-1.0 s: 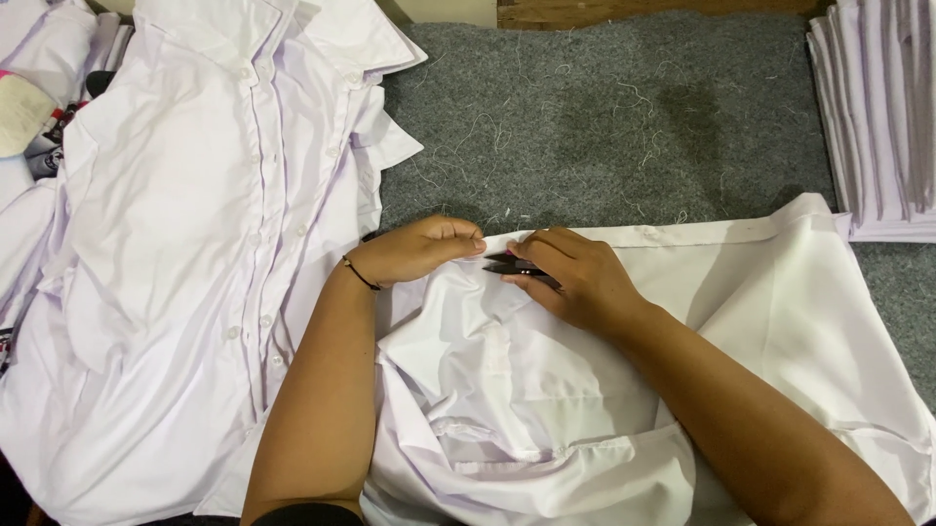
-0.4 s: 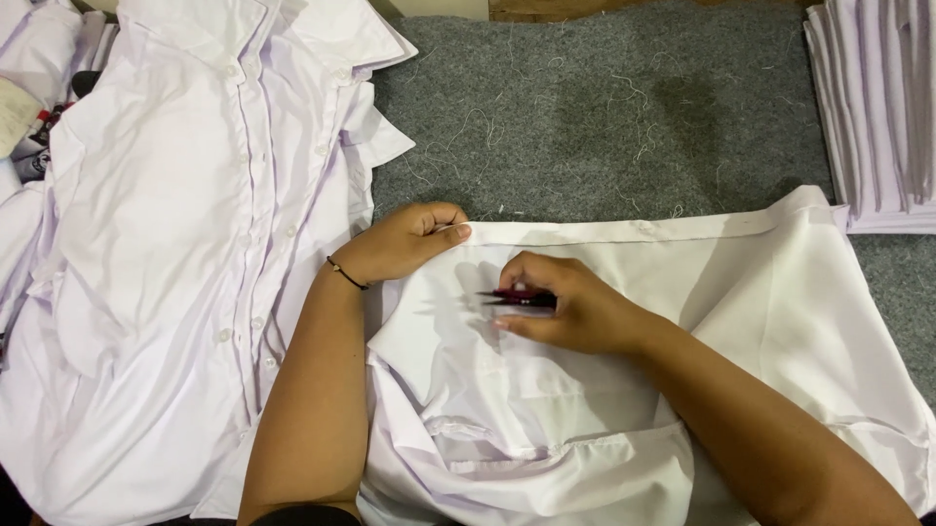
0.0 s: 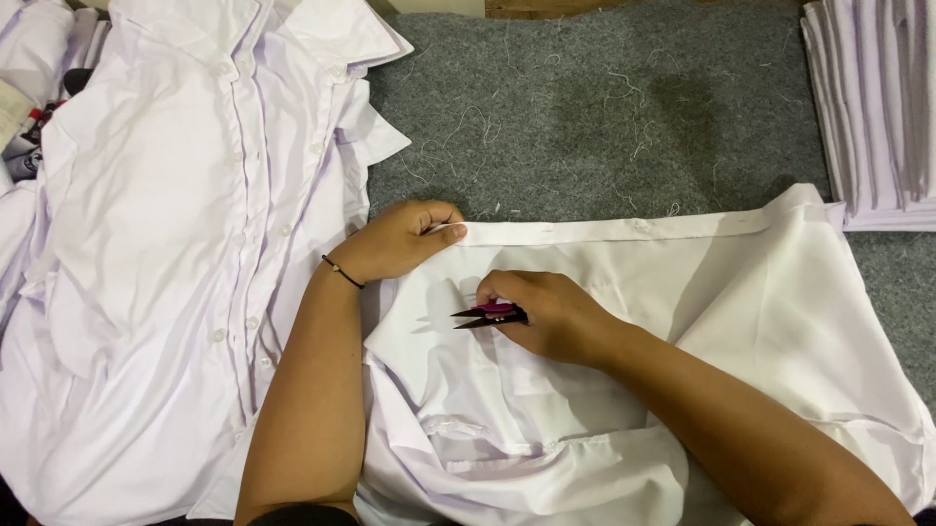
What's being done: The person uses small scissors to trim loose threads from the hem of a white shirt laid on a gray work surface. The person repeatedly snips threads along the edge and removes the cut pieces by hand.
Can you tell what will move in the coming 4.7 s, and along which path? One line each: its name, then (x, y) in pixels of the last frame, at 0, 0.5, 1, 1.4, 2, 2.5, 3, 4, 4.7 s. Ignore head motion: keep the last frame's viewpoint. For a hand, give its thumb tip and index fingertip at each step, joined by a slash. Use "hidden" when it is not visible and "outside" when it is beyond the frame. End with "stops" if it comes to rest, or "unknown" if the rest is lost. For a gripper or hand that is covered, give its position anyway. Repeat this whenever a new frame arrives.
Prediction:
small black and pink thread snips: (491, 314) (511, 285) (510, 308) (511, 306) (487, 315) (483, 315) (482, 317) (514, 261) (519, 251)
left hand: (459, 233)/(465, 237) (459, 229)/(463, 242) (469, 247)/(468, 231) (447, 314)/(469, 233) (444, 310)/(469, 229) (444, 313)/(470, 230) (446, 310)/(471, 230) (477, 231)/(485, 243) (483, 234)/(486, 244)
right hand: (493, 315)/(487, 298) (503, 296)/(497, 275) (497, 318)/(497, 303) (497, 312)/(497, 301) (490, 317)/(496, 312) (483, 323)/(486, 312) (484, 319)/(490, 314) (503, 264)/(506, 244) (524, 254)/(522, 251)

